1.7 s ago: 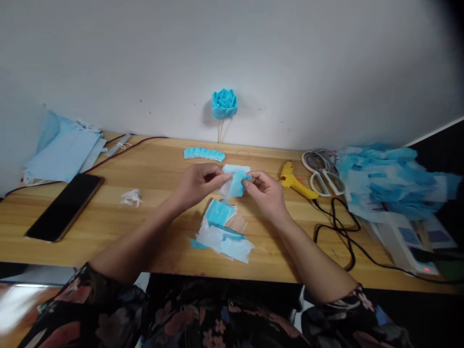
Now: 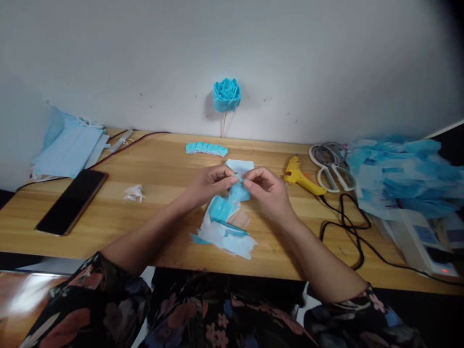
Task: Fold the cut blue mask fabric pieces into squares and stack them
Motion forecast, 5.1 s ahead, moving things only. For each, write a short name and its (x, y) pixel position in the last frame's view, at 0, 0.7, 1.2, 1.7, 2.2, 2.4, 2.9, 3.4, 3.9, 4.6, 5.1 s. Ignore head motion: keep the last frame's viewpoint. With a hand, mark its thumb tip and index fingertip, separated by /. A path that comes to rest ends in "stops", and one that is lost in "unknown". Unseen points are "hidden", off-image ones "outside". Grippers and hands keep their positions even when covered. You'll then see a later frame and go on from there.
blue and white mask fabric piece: (239, 189) (239, 183) (238, 177) (240, 177) (240, 173) (243, 178) (248, 184) (248, 186) (244, 182) (244, 190) (244, 186)
left hand: (241, 180)/(232, 185) (235, 172)/(228, 179) (229, 164)/(224, 173) (235, 171)/(227, 173) (230, 163)/(226, 168) (234, 170)/(231, 173) (240, 186)/(243, 165) (241, 186)/(244, 170) (237, 180)/(237, 156) (239, 184)/(245, 164) (238, 184)/(245, 161)
right hand: (242, 181)/(246, 183) (252, 174)/(253, 170) (262, 168)/(259, 174) (251, 174)/(252, 179) (252, 175)/(250, 173) (257, 171)/(254, 174) (257, 171)/(254, 175) (257, 171)/(252, 173) (264, 166)/(257, 160) (248, 176)/(247, 184) (253, 171)/(251, 182)

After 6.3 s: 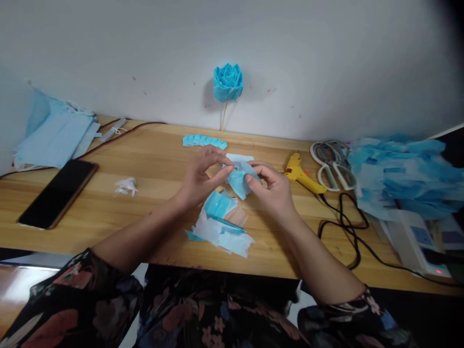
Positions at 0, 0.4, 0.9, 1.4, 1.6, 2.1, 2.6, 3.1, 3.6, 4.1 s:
blue and white mask fabric piece: (241, 180) (241, 180) (240, 179) (239, 179) (240, 180) (239, 178) (241, 176) (244, 175) (250, 174) (243, 174)
left hand: (232, 167)/(231, 169) (235, 173)/(234, 173) (234, 169)/(231, 174) (235, 175)/(229, 178) (234, 177)/(230, 179) (233, 175)/(229, 178) (234, 171)/(227, 175) (237, 173)/(233, 175) (242, 179)/(230, 189) (240, 176)/(233, 183)
right hand: (245, 176)/(245, 182) (244, 177)/(244, 184) (244, 177)/(242, 182) (244, 176)/(240, 181) (243, 176)/(241, 182) (244, 175)/(243, 182) (252, 168)/(244, 174) (251, 169)/(249, 176) (259, 164)/(256, 174) (261, 162)/(257, 161)

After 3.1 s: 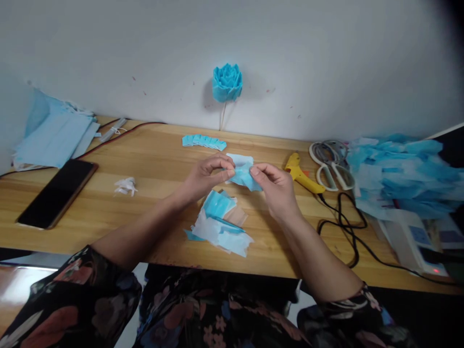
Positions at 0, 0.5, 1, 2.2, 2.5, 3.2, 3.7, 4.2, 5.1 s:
left hand: (236, 173)/(232, 175) (241, 178)/(230, 189) (239, 176)/(232, 183) (230, 159)/(225, 168) (237, 176)/(241, 179) (230, 163)/(230, 167) (242, 179)/(231, 187) (232, 171)/(226, 181) (226, 156)/(225, 172)
right hand: (250, 168)/(248, 176) (258, 164)/(255, 173) (260, 161)/(256, 161) (254, 163)/(255, 166) (252, 162)/(253, 169) (246, 172)/(242, 172) (244, 175)/(244, 177) (248, 172)/(249, 174) (249, 170)/(250, 173)

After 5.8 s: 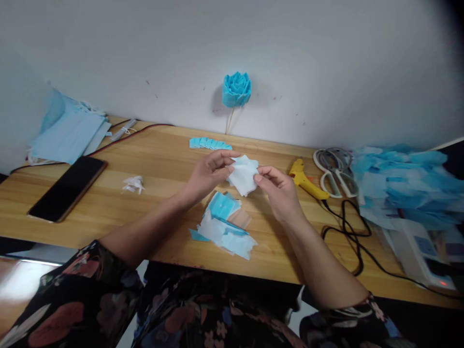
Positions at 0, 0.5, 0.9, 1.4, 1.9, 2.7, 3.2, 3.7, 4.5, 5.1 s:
blue and white mask fabric piece: (244, 175) (247, 186) (246, 184) (248, 185) (249, 185) (246, 180) (260, 170) (260, 168) (260, 169) (253, 177)
left hand: (238, 169)/(239, 158) (242, 175)/(246, 166) (240, 164)/(241, 165) (242, 175)/(236, 181) (247, 189)/(240, 191) (242, 179)/(239, 187) (242, 179)/(237, 187) (243, 184)/(239, 186) (245, 186)/(248, 175) (246, 187)/(241, 180)
right hand: (253, 175)/(253, 178) (253, 174)/(250, 174) (255, 173)/(253, 176) (256, 172)/(260, 162) (257, 171)/(259, 161) (247, 179)/(243, 181) (286, 158)/(283, 166) (288, 157)/(287, 165) (285, 158)/(285, 167) (273, 162)/(275, 172)

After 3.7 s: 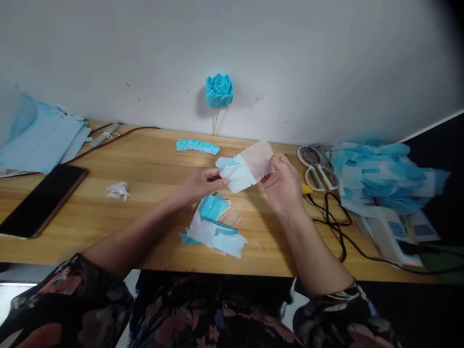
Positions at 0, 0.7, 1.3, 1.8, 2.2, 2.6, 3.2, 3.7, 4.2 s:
blue and white mask fabric piece: (246, 167) (246, 168) (240, 176) (234, 178) (228, 183) stops
left hand: (231, 183)/(227, 186) (232, 185)/(235, 175) (234, 187)/(228, 180) (228, 185)/(234, 163) (226, 189)/(241, 163) (225, 188)/(239, 163) (220, 183)/(237, 156) (222, 182)/(243, 160) (225, 181)/(239, 155)
right hand: (271, 155)/(271, 163) (268, 156)/(270, 165) (258, 161)/(260, 170) (253, 171)/(250, 165) (232, 184)/(225, 180) (233, 182)/(230, 184) (234, 182)/(232, 185) (234, 179)/(234, 180) (234, 181)/(233, 181)

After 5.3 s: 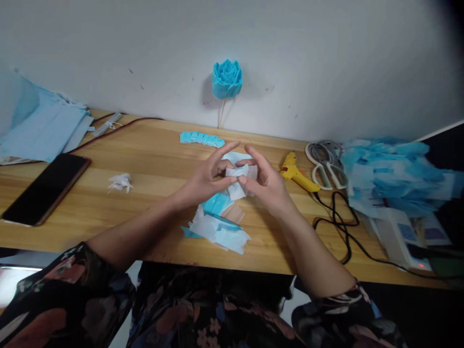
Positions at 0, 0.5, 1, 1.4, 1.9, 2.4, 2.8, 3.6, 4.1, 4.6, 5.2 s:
blue and white mask fabric piece: (240, 181) (244, 179) (238, 182) (237, 172) (235, 171) (235, 166) (239, 168) (234, 176) (238, 169) (240, 164) (243, 162)
left hand: (242, 180)/(241, 141) (233, 170)/(239, 149) (237, 174)/(230, 174) (233, 165)/(226, 163) (235, 174)/(234, 165) (238, 171)/(235, 158) (233, 169)/(232, 147) (234, 179)/(237, 147) (236, 176)/(237, 148) (235, 172)/(237, 146) (230, 165)/(231, 149)
right hand: (238, 178)/(244, 147) (246, 172)/(247, 150) (240, 176)/(242, 153) (252, 165)/(253, 148) (251, 170)/(246, 148) (250, 164)/(243, 169) (249, 166)/(249, 169) (245, 172)/(241, 175) (249, 166)/(240, 169) (241, 174)/(244, 175) (247, 170)/(246, 169)

